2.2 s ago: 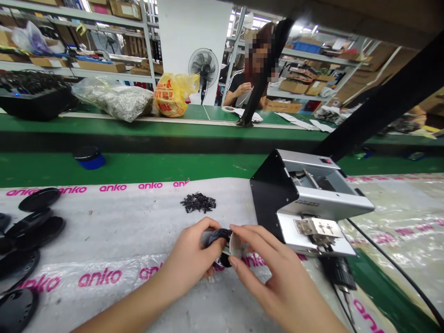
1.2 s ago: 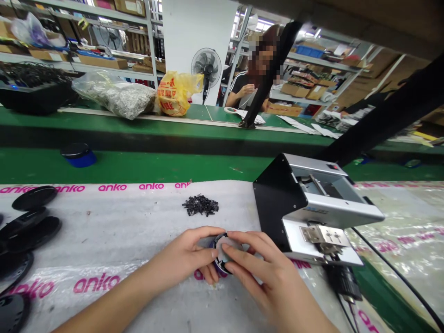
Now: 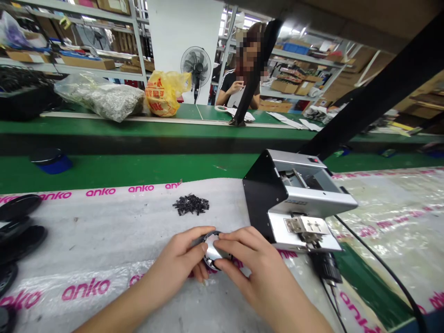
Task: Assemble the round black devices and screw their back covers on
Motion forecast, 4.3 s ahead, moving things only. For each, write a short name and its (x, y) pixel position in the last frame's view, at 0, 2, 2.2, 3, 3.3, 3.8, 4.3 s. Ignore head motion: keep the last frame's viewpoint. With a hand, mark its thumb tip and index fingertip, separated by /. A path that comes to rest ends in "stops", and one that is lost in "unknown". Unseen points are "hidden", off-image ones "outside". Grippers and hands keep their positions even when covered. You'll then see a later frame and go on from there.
round black and blue device: (212, 251) hidden (209, 253) (213, 255) (215, 256) (215, 257) (205, 258)
round black back cover: hidden (70, 281) (226, 282) (269, 297) (245, 267) (241, 262) (216, 255)
right hand: (222, 255)/(212, 248) (108, 279)/(74, 279) (260, 286)/(230, 265) (268, 313)/(258, 275) (239, 293)/(251, 257) (237, 285)/(242, 245) (217, 274)/(206, 231)

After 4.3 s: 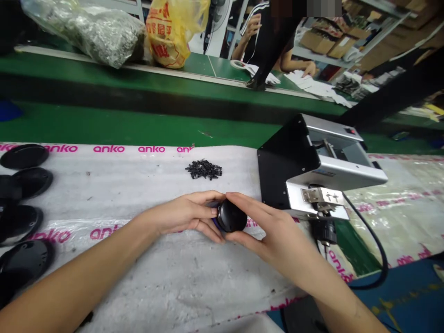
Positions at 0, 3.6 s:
round black and blue device: (222, 216) (244, 224)
round black back cover: (232, 215) (249, 224)
black electric screwdriver: (323, 229) (397, 247)
left hand: (227, 211)/(239, 204) (261, 223)/(259, 219)
right hand: (231, 229)/(224, 194) (404, 216)/(382, 222)

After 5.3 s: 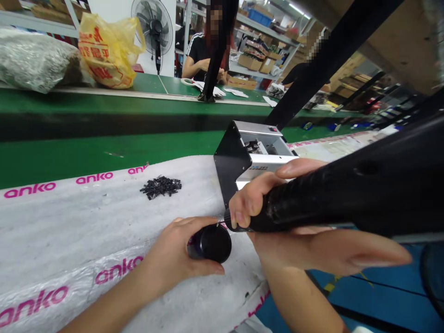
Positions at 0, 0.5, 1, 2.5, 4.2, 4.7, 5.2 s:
round black and blue device: (207, 244) (206, 245) (203, 243) (200, 234) (33, 139) stops
round black back cover: (216, 243) (214, 243) (214, 243) (200, 235) (25, 130) stops
black electric screwdriver: hidden (320, 207) (370, 153) hidden (284, 191) stops
left hand: (226, 270)/(225, 227) (226, 268)/(224, 237) (219, 264)/(217, 238) (207, 246)/(211, 220) (97, 160)/(106, 161) (96, 153)/(103, 162) (98, 162)/(107, 162)

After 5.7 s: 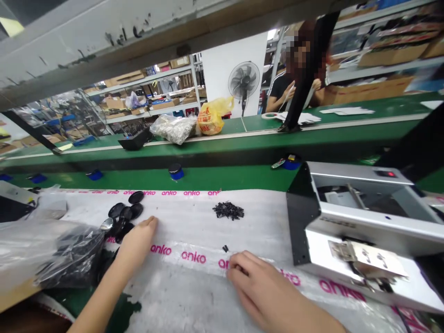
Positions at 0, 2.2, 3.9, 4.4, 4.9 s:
round black and blue device: (291, 162) (291, 162) (291, 162) (291, 162) (273, 164)
left hand: (150, 225)/(159, 221) (383, 193)/(388, 200) (291, 163)/(304, 159) (260, 164)/(251, 153) (264, 171)/(255, 155)
right hand: (245, 284)/(233, 287) (232, 281)/(223, 265) unknown

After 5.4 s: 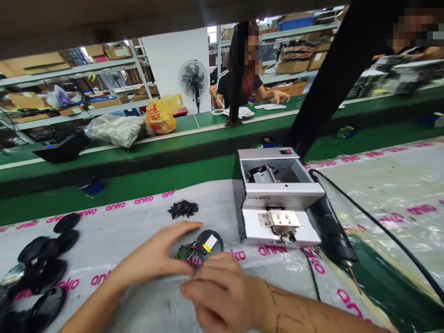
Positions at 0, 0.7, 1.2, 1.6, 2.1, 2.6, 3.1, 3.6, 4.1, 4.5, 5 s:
round black and blue device: (209, 246) (209, 250) (209, 250) (209, 250) (209, 250) (209, 250) (209, 250) (209, 250) (209, 250) (209, 250) (180, 250)
round silver metal disc: hidden (183, 240) (184, 245) (181, 249) (181, 249) (182, 251) (183, 247) (189, 246) (187, 241) (196, 244) (194, 245)
left hand: (193, 256)/(202, 224) (172, 217)/(175, 216) (168, 219)/(167, 215) (176, 233)/(180, 238) (175, 233)/(180, 238) (175, 237)/(177, 242) (178, 234)/(180, 235) (183, 237)/(185, 235) (180, 234)/(180, 228) (193, 265)/(190, 223) (184, 263)/(193, 226)
right hand: (198, 297)/(182, 299) (197, 238)/(185, 234) (195, 243)/(184, 231) (189, 246)/(182, 244) (191, 245)/(184, 244) (190, 245)/(183, 244) (191, 244)/(184, 242) (194, 239)/(188, 241) (188, 253)/(184, 232) (198, 250)/(187, 229) (197, 252)/(189, 233)

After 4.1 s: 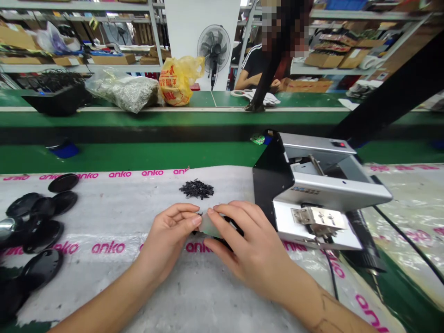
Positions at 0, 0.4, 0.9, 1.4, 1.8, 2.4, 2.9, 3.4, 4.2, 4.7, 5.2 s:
round black and blue device: (230, 228) (230, 228) (198, 233) (200, 231) (199, 232) (196, 232) (201, 232) (202, 230) hidden hidden (189, 235)
round silver metal disc: (210, 225) (223, 230) (219, 230) (216, 233) (211, 243) (204, 227) (205, 228) (203, 226) hidden hidden hidden
round black back cover: (63, 182) (63, 182) (63, 182) (63, 182) (63, 182) (63, 182) (63, 182) (63, 182) (63, 182) (80, 191) (116, 210)
left hand: (203, 216)/(200, 209) (218, 252)/(214, 205) (202, 247)/(214, 209) (198, 218)/(209, 208) (206, 218)/(209, 211) (204, 228)/(210, 214) (203, 225)/(210, 211) (206, 227)/(211, 210) (200, 204)/(210, 204) unknown
right hand: (211, 237)/(207, 214) (224, 237)/(214, 211) (220, 237)/(214, 216) (218, 247)/(211, 225) (214, 258)/(204, 232) (209, 239)/(202, 229) (210, 238)/(197, 227) (209, 234)/(200, 228) (77, 243)/(73, 236) unknown

